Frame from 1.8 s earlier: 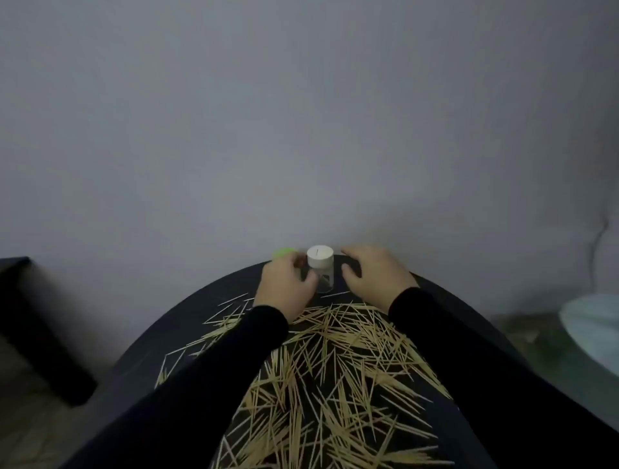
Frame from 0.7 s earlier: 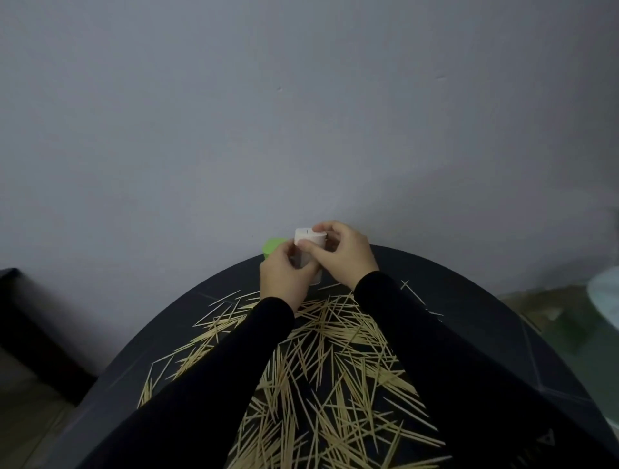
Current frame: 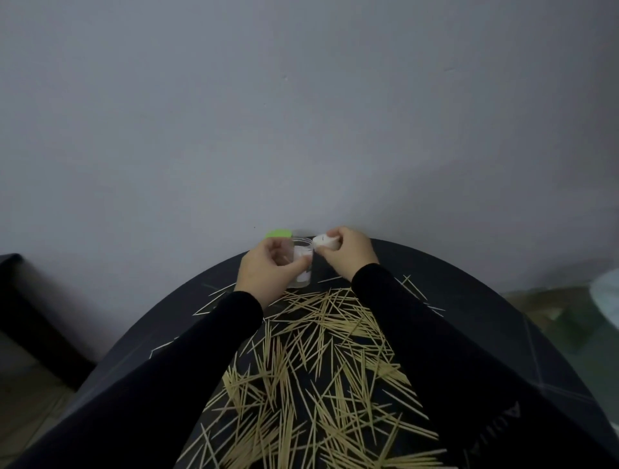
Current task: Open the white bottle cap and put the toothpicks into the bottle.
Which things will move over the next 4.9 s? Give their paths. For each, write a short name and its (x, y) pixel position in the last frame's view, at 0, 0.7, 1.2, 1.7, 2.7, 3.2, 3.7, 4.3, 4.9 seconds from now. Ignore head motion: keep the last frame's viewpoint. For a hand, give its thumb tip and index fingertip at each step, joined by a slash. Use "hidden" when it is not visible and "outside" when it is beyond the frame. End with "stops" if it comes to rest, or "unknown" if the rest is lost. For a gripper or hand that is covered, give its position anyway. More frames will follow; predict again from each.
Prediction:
clear plastic bottle: (300, 263) (313, 314) outside outside outside outside (443, 464) outside outside
white bottle cap: (325, 243) (321, 265) stops
left hand: (310, 256)/(292, 244) (324, 313)/(305, 273) outside/(475, 397) outside/(484, 403) outside/(398, 449) outside/(435, 412) outside/(432, 424) (368, 428)/(371, 407) (373, 424)/(366, 405)
right hand: (319, 245)/(328, 234) (344, 300)/(343, 291) (437, 358)/(470, 351) (447, 354)/(451, 341) (408, 371)/(417, 355) (425, 385)/(456, 394) (391, 387)/(416, 365) (371, 363)/(381, 351) (371, 363)/(367, 349)

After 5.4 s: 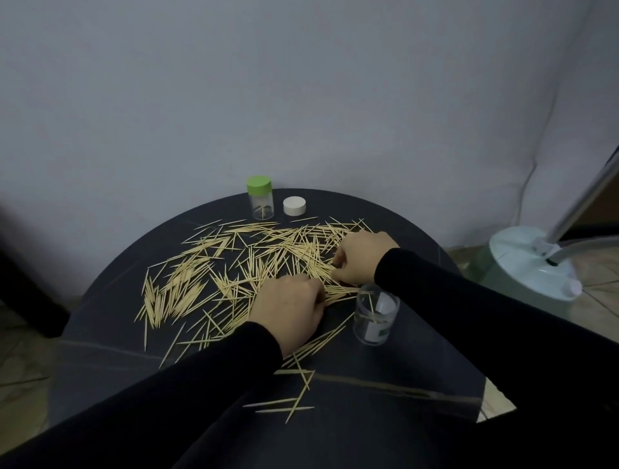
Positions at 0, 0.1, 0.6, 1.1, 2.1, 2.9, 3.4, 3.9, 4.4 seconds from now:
clear plastic bottle: (375, 315) (375, 315) (375, 315) (375, 315) (375, 315) (356, 307) (339, 297) (339, 295) (332, 289)
left hand: (329, 293)/(323, 290) (328, 290)/(322, 286) (317, 284)/(316, 285) (311, 256)/(311, 258) (362, 291)/(364, 277) (365, 317)/(356, 281) (350, 307)/(337, 269) (350, 303)/(336, 266) (344, 296)/(329, 259)
right hand: (330, 271)/(334, 265) (329, 271)/(334, 267) (332, 256)/(335, 258) (343, 241)/(342, 241) (370, 296)/(360, 284) (346, 287)/(338, 265) (321, 260)/(326, 262) (326, 247)/(328, 250) (327, 229)/(325, 240)

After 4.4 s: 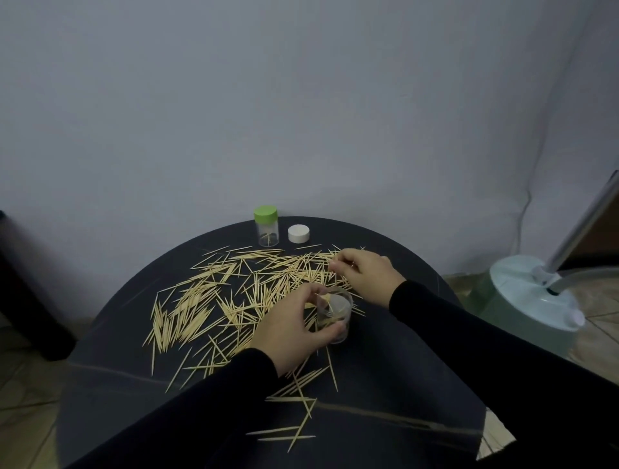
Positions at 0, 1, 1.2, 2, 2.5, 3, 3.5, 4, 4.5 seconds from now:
small bunch of toothpicks: hidden hidden hidden hidden hidden (338, 277) (340, 243) (323, 300) hidden
left hand: (345, 323)/(331, 287) (342, 320)/(326, 283) (342, 321)/(328, 283) (343, 322)/(328, 286) (341, 323)/(328, 286) (341, 324)/(328, 286) (343, 321)/(330, 284) (343, 320)/(330, 284) (335, 352)/(316, 304)
right hand: (329, 258)/(328, 268) (325, 271)/(319, 276) (324, 287)/(323, 286) (341, 300)/(353, 291) (330, 288)/(325, 288) (330, 272)/(332, 271) (334, 252)/(328, 251) (323, 297)/(322, 291) (337, 286)/(337, 278)

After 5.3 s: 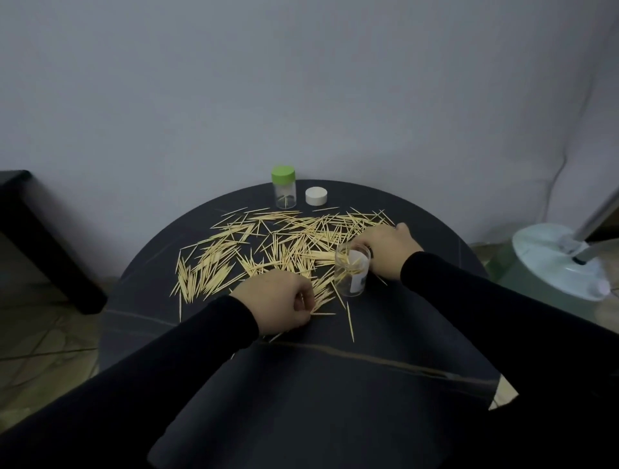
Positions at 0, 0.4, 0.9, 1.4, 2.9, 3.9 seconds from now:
left hand: (309, 311)/(313, 307) (325, 288)/(319, 273) (329, 272)/(316, 274) (322, 262)/(316, 263) (344, 238)/(349, 218) (332, 226)/(338, 223)
right hand: (353, 251)/(347, 249) (344, 260)/(329, 247) (341, 259)/(324, 247) (337, 242)/(340, 237) (337, 250)/(335, 248) (355, 249)/(350, 235)

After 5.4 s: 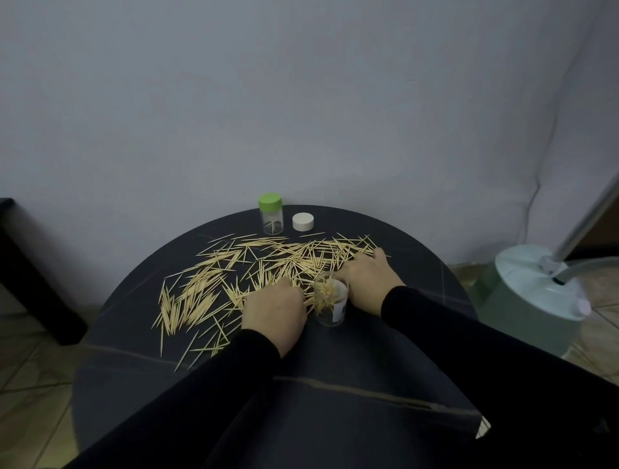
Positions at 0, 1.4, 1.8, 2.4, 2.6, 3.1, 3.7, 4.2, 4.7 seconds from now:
small bunch of toothpicks: hidden (335, 247) (334, 234) (331, 276) (331, 280) (329, 288) hidden hidden hidden
small bunch of toothpicks: hidden hidden (304, 223) (322, 274) (324, 283) (324, 286) hidden hidden hidden
left hand: (307, 294)/(298, 298) (293, 256)/(292, 261) (298, 234)/(306, 235) (322, 264)/(327, 258) (328, 274)/(329, 269) (326, 269)/(330, 265) (326, 268)/(333, 256) (331, 290)/(335, 285) (346, 302)/(343, 287)
right hand: (337, 283)/(333, 281) (334, 248)/(334, 247) (330, 242)/(324, 237) (328, 261)/(326, 261) (327, 266)/(324, 263) (322, 271)/(322, 269) (326, 307)/(321, 270) (333, 310)/(327, 279) (337, 308)/(331, 280)

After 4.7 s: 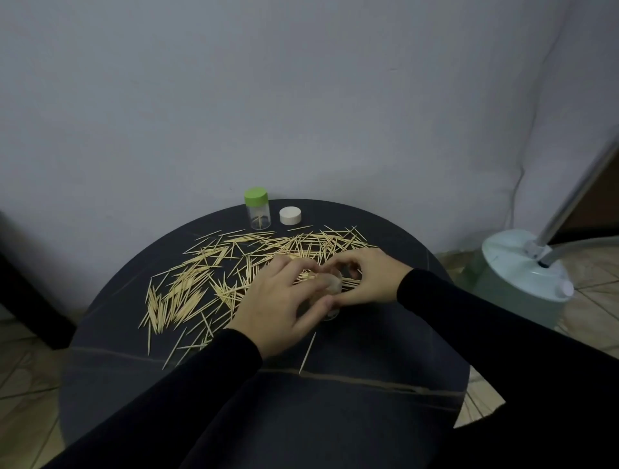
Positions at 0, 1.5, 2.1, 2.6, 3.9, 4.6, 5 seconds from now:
clear plastic bottle: (326, 294) (342, 277) (329, 292) (320, 288) (313, 290) stops
left hand: (330, 292)/(328, 278) (328, 276)/(332, 275) (311, 264)/(313, 259) (286, 243)/(286, 243) (330, 266)/(331, 257) (309, 267)/(315, 252) (314, 247)/(318, 248)
right hand: (322, 299)/(316, 272) (333, 287)/(340, 262) (321, 302)/(329, 275) (313, 298)/(321, 271) (304, 295)/(312, 271) (308, 301)/(318, 273) (307, 301)/(311, 265)

